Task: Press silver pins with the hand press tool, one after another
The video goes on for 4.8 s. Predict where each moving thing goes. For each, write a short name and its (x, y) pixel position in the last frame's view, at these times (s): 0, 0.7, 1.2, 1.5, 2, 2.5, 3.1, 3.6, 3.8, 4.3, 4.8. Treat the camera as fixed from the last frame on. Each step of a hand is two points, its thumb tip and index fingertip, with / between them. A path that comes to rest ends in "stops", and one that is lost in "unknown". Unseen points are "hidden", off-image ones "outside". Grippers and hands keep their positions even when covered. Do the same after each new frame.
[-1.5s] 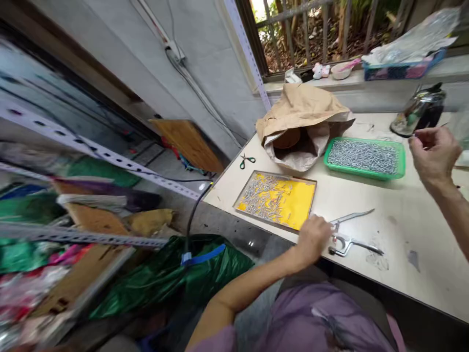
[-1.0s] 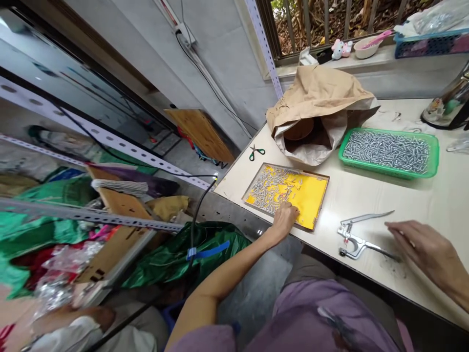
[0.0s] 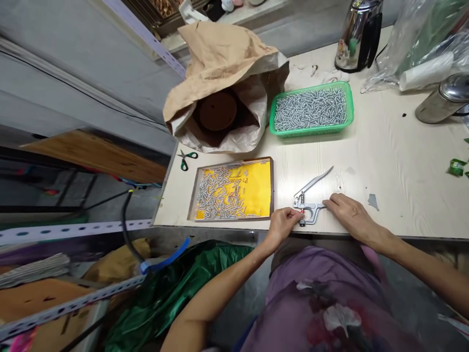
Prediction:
silver hand press pliers: (311, 201) (311, 202) (311, 204) (315, 202) (329, 203) (329, 203) (315, 206) (313, 203) (311, 210) (314, 207) (314, 207)
left hand: (304, 214)/(301, 217) (303, 215)/(302, 220) (304, 214)/(301, 221) (312, 211)/(309, 204) (329, 208)/(332, 195) (330, 204)/(329, 201) (354, 243)/(352, 221) (355, 244)/(352, 219) (355, 247)/(356, 224) (246, 191)/(249, 192) (240, 192)/(246, 196)
right hand: (336, 206)/(326, 209) (327, 210)/(318, 181) (325, 205)/(323, 187) (328, 205)/(327, 194) (337, 209)/(334, 197) (336, 201)/(334, 200) (335, 166)/(333, 166) (337, 177)/(340, 182) (309, 207)/(306, 208) (298, 183)/(293, 186) (348, 82)/(341, 80)

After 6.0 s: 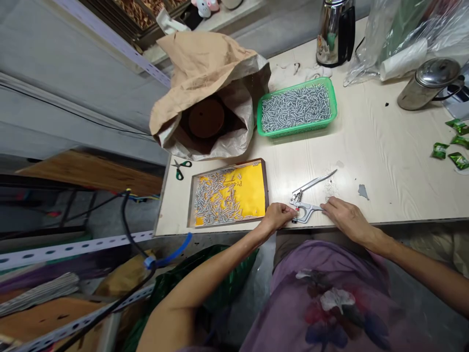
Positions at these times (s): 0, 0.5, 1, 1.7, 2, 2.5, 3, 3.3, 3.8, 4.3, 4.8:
silver hand press pliers: (308, 201) (308, 201) (309, 204) (327, 202) (326, 204) (307, 203) (308, 204) (303, 203) (305, 208) stops
small silver pin: hidden hidden hidden hidden hidden hidden hidden hidden hidden (291, 204) (297, 213)
left hand: (301, 211)/(294, 218) (301, 212)/(295, 219) (293, 207)/(289, 215) (325, 212)/(326, 196) (326, 211)/(319, 209) (338, 229)/(339, 209) (330, 233)/(331, 222) (249, 195)/(255, 192) (237, 174)/(241, 177) (288, 206)/(288, 208) (298, 215)/(294, 220)
right hand: (324, 209)/(322, 212) (322, 208)/(318, 179) (325, 207)/(323, 192) (333, 208)/(329, 198) (331, 208)/(332, 213) (335, 188)/(332, 186) (296, 214)/(301, 217) (291, 211)/(289, 219) (318, 85)/(312, 79) (328, 209)/(323, 206) (327, 216)/(322, 215)

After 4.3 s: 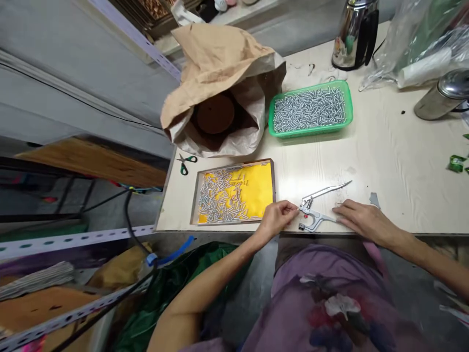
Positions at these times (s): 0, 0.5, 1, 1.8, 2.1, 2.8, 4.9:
silver hand press pliers: (317, 210) (318, 212) (318, 212) (321, 211) (336, 211) (338, 211) (311, 208)
small silver pin: (300, 208) (305, 217) (305, 218) hidden hidden hidden hidden
left hand: (297, 210)/(296, 212) (306, 220)/(302, 225) (307, 223)/(301, 229) (319, 221)/(316, 214) (330, 220)/(338, 200) (336, 213)/(333, 208) unknown
right hand: (339, 216)/(333, 213) (337, 223)/(331, 221) (333, 221)/(332, 191) (338, 219)/(335, 214) (343, 221)/(339, 196) (345, 211)/(342, 211) (330, 182)/(324, 176)

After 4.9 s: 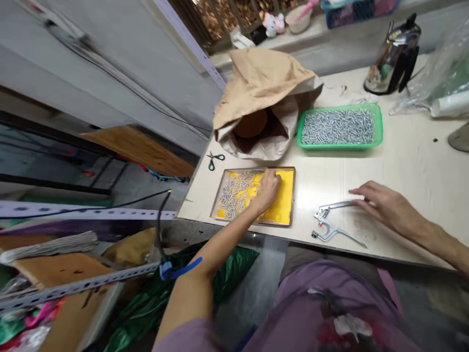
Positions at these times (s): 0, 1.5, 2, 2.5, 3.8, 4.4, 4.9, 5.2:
silver hand press pliers: (333, 223) (334, 224) (348, 230) (353, 226) (327, 214) stops
right hand: (356, 200)/(349, 193) (351, 232)/(347, 208) (354, 235)/(350, 209) (360, 231)/(355, 217) (341, 190)/(336, 175) (316, 206)/(313, 210) (382, 103)/(379, 106) (365, 173)/(356, 172)

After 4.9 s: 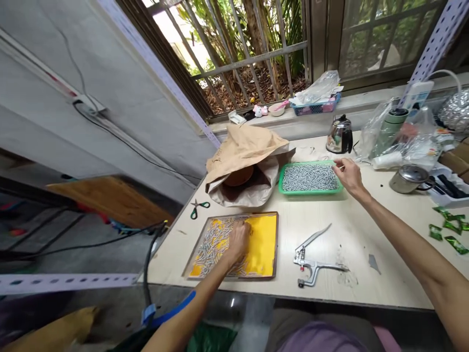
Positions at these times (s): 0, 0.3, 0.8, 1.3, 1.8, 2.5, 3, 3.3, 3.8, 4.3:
silver hand press pliers: (311, 260) (311, 260) (311, 258) (311, 258) (309, 258) (324, 259) (327, 260) (327, 259) (310, 254) (310, 259)
small silver pin: hidden (281, 243) (301, 269) (301, 272) (301, 273) hidden hidden hidden hidden hidden
left hand: (244, 229)/(248, 233) (278, 244)/(278, 246) (303, 272)/(300, 278) (303, 275)/(300, 282) (304, 275)/(300, 282) (323, 267)/(325, 248) (331, 267)/(324, 256) (330, 261)/(322, 261) (340, 285)/(337, 259) (338, 308)/(338, 290)
right hand: (333, 162)/(332, 163) (330, 215)/(324, 213) (338, 267)/(325, 269) (330, 267)/(325, 254) (326, 266)/(314, 230) (330, 262)/(328, 252) (334, 260)/(335, 259) (336, 255)/(335, 264) (336, 240)/(335, 236) (299, 264)/(304, 269)

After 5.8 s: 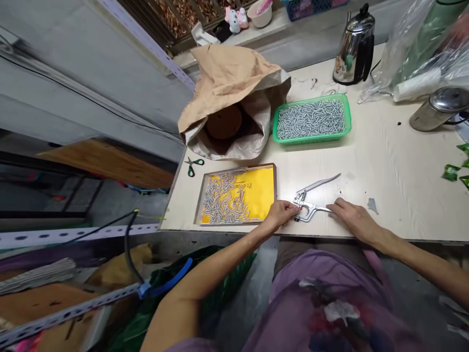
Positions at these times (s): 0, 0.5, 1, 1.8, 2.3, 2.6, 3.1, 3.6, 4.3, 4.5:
silver hand press pliers: (311, 201) (312, 201) (312, 204) (318, 203) (329, 204) (329, 208) (309, 207) stops
left hand: (301, 207)/(297, 214) (300, 212)/(297, 217) (302, 215)/(296, 219) (316, 212)/(314, 203) (328, 213)/(329, 199) (333, 211)/(323, 212) (329, 224)/(341, 218) (322, 243)/(332, 237) (238, 186)/(242, 191) (246, 188)/(249, 189)
right hand: (331, 213)/(329, 212) (336, 212)/(331, 217) (326, 216)/(324, 188) (328, 211)/(325, 197) (334, 212)/(334, 202) (336, 206)/(333, 212) (338, 188)/(337, 188) unknown

